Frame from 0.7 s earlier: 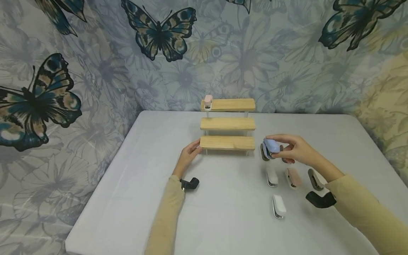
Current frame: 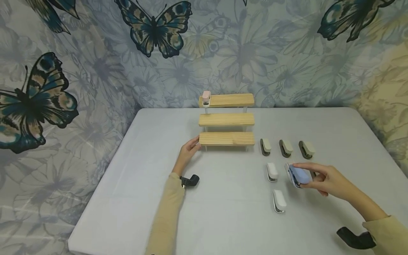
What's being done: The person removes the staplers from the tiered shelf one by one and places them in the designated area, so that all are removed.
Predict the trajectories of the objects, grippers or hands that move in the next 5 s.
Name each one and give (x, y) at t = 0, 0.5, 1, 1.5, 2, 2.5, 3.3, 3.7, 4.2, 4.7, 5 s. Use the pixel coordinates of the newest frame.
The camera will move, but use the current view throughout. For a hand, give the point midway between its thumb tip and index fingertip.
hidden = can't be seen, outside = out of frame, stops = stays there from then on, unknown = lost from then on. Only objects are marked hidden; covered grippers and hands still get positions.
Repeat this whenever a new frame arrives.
blue mini stapler: (300, 175) (306, 192) (306, 198) (305, 202) stops
right hand: (305, 175) (312, 192) (312, 199) (309, 203) (308, 203) (308, 203) (308, 202) (308, 202) (312, 199) (324, 167) (315, 141)

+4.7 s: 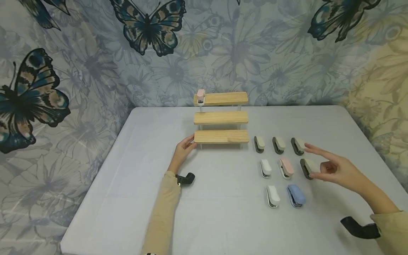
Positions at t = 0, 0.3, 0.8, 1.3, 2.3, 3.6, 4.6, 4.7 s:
right hand: (315, 163) (307, 137) (280, 106) (259, 99) (223, 89) (209, 93) (204, 96) (205, 97)

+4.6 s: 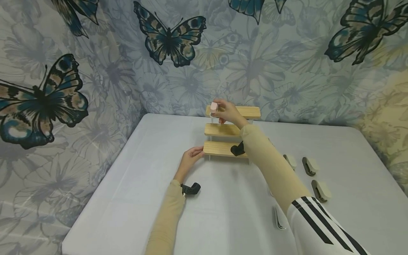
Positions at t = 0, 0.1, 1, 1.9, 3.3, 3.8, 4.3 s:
pink mini stapler: (214, 108) (214, 109) (224, 115) (229, 125) (283, 169) (298, 179) (314, 199)
right hand: (218, 107) (218, 108) (228, 113) (233, 123) (288, 170) (305, 179) (320, 197)

